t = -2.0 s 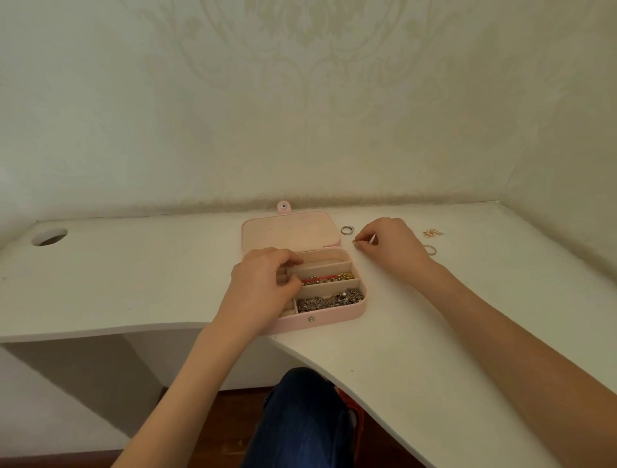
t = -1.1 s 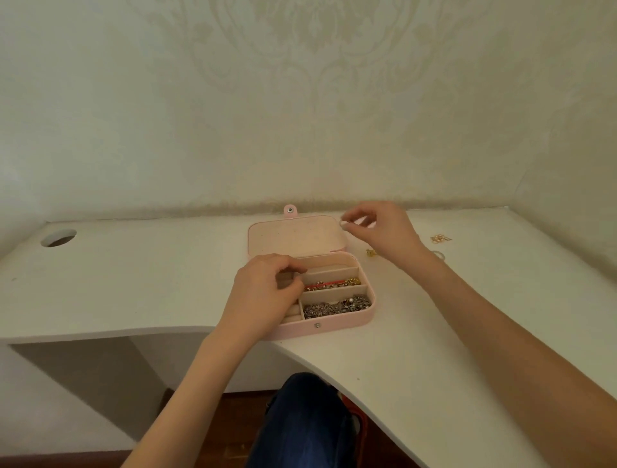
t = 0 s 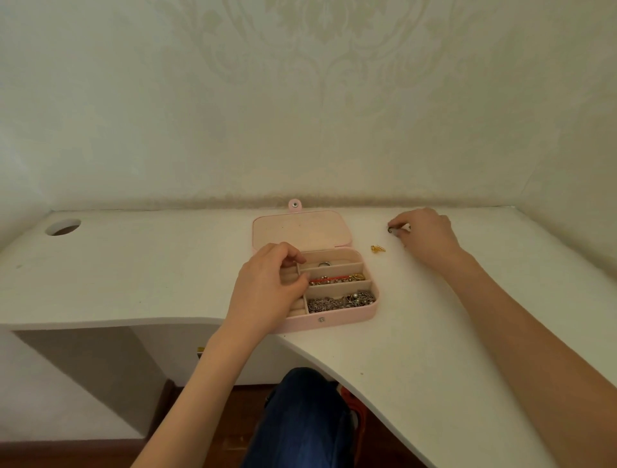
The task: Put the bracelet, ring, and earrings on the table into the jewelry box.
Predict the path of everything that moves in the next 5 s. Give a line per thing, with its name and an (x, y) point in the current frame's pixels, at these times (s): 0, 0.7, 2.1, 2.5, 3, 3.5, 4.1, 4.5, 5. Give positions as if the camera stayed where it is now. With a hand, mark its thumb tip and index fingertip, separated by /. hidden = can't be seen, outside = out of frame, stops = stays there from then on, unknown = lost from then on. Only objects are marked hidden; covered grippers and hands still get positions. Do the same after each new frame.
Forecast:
dark metal ring: (391, 230) (337, 263) (337, 263) (337, 263) (337, 263) hidden hidden hidden hidden
thin silver ring: (442, 254) (442, 254) (442, 254) (442, 254) (426, 243) (334, 260) (333, 263) hidden hidden
yellow gold drop earring: (377, 249) (377, 249) (377, 249) (377, 249) (377, 249) (376, 248) (375, 246) (345, 226) (330, 239)
left hand: (308, 273)/(306, 261) (307, 274)/(307, 266) (308, 275)/(302, 256) (307, 276)/(303, 258) (308, 275)/(304, 258) (307, 276)/(303, 257) (308, 275)/(302, 257) (321, 246)/(320, 217) (323, 229)/(332, 223)
right hand: (397, 225)/(388, 224) (353, 240)/(343, 229) (338, 231)/(329, 222) (426, 253)/(439, 248) (432, 243)/(427, 241) (341, 260)/(329, 259) (377, 251)/(377, 246) (343, 231)/(351, 222) (326, 222)/(331, 221)

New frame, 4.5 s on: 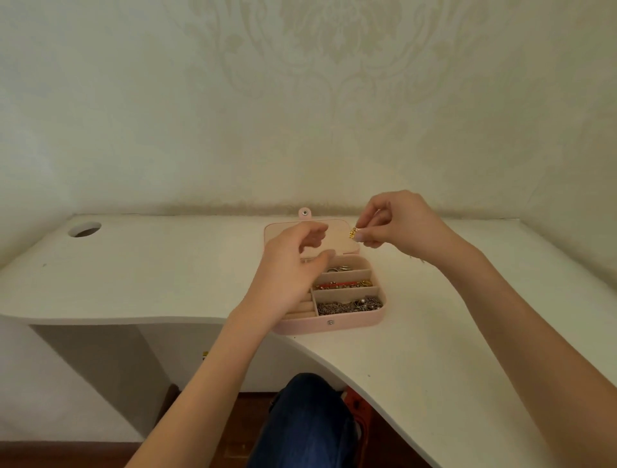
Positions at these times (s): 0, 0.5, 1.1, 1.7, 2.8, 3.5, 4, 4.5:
yellow gold drop earring: (354, 234) (340, 245) (333, 256) (303, 238) (287, 254) (285, 264) (287, 266) (288, 268)
left hand: (331, 252)/(330, 225) (334, 236)/(342, 231) (331, 232)/(334, 233) (297, 231)/(298, 229) (278, 252)/(281, 248) (272, 260)/(283, 260) (283, 264)/(287, 258) (279, 265)/(287, 260)
right hand: (352, 238)/(360, 230) (337, 229)/(342, 228) (329, 225)/(342, 218) (299, 247)/(310, 238) (292, 256)/(285, 251) (290, 263)/(283, 262) stops

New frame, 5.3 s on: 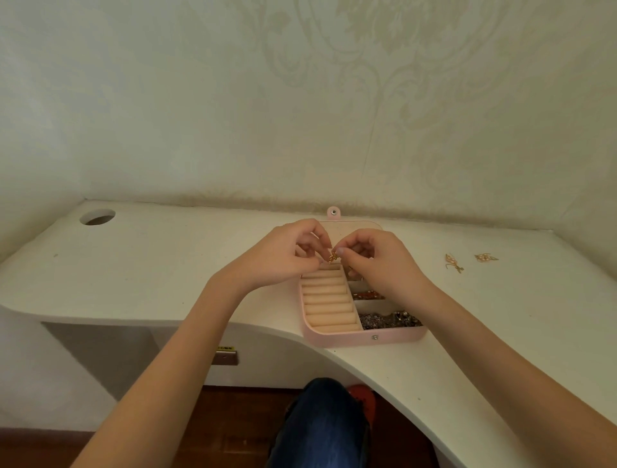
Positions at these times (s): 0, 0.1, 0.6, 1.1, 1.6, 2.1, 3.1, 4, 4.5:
yellow gold drop earring: (334, 255) (333, 256) (329, 257) (329, 269) (329, 271) (338, 284) (334, 277) stops
gold flower dangle earring: (453, 262) (453, 262) (453, 262) (453, 262) (453, 262) (453, 262) (448, 262) (395, 235) (378, 258)
left hand: (320, 261)/(329, 249) (327, 263)/(333, 246) (320, 259)/(324, 245) (315, 257)/(328, 257) (308, 264)/(333, 252) (303, 272)/(333, 249) (307, 262)/(328, 248) (394, 259)/(383, 237) (365, 240)/(367, 226)
right hand: (337, 248)/(333, 253) (337, 248)/(333, 251) (340, 256)/(335, 256) (335, 267)/(327, 268) (339, 266)/(334, 272) (334, 269)/(347, 291) (447, 261)/(445, 261) (392, 234)/(387, 230) (384, 261)/(376, 249)

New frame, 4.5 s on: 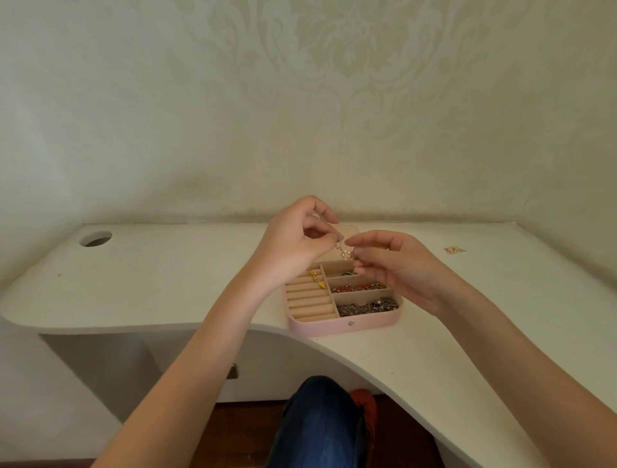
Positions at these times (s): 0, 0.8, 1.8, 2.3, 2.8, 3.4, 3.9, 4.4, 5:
gold flower dangle earring: (345, 252) (350, 281) (335, 272) (311, 280) (309, 288) (307, 293) (308, 294) (305, 297) (304, 298)
left hand: (335, 238)/(335, 226) (354, 260)/(358, 247) (322, 258)/(325, 241) (298, 273)/(304, 262) (292, 283)/(303, 280) (294, 291)/(302, 287) (292, 292)/(300, 281) (290, 292)/(302, 283) (304, 277)/(310, 270)
right hand: (354, 255)/(345, 245) (345, 254)/(353, 242) (326, 259)/(332, 245) (319, 281)/(314, 273) (315, 286)/(306, 285) (312, 288)/(302, 287) (311, 288)/(301, 285) (326, 308)/(304, 309) (454, 244)/(430, 232)

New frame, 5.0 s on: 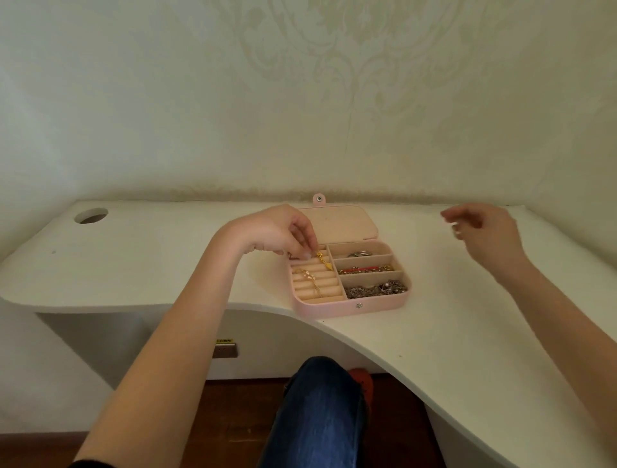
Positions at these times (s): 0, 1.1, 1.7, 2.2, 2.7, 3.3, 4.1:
gold flower dangle earring: (457, 232) (386, 233) (360, 243) (330, 265) (323, 267) (322, 263) (327, 277)
left hand: (310, 258)/(316, 250) (380, 234)/(381, 217) (344, 243)/(348, 224) (314, 259)/(313, 246) (306, 268)/(311, 253) (310, 274)/(319, 256) (302, 255)/(313, 243)
right hand: (465, 226)/(440, 214) (384, 231)/(382, 237) (363, 245)/(361, 242) (335, 266)/(331, 262) (333, 270)/(325, 264) (330, 267)/(319, 261) (377, 239)/(365, 234)

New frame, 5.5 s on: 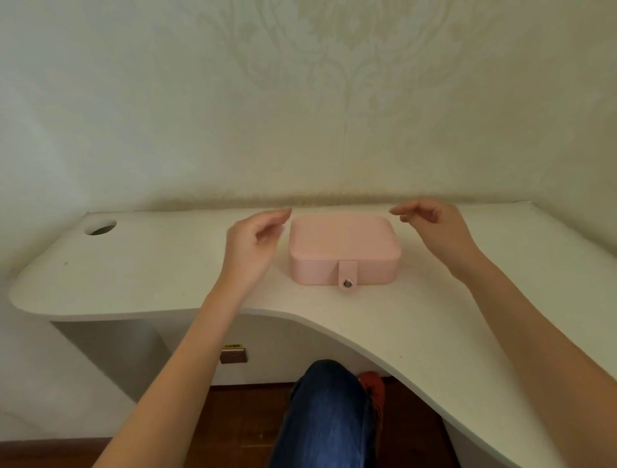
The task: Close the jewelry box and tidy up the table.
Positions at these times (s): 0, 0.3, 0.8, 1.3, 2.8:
pink jewelry box: (345, 250) (344, 249) (341, 249) (342, 250) (297, 209)
left hand: (283, 228)/(289, 206) (331, 270)/(302, 214) (332, 276)/(304, 215) (330, 276)/(303, 214) (280, 227)/(280, 198)
right hand: (408, 216)/(391, 210) (348, 252)/(352, 217) (338, 279)/(349, 217) (340, 277)/(347, 219) (311, 228)/(314, 194)

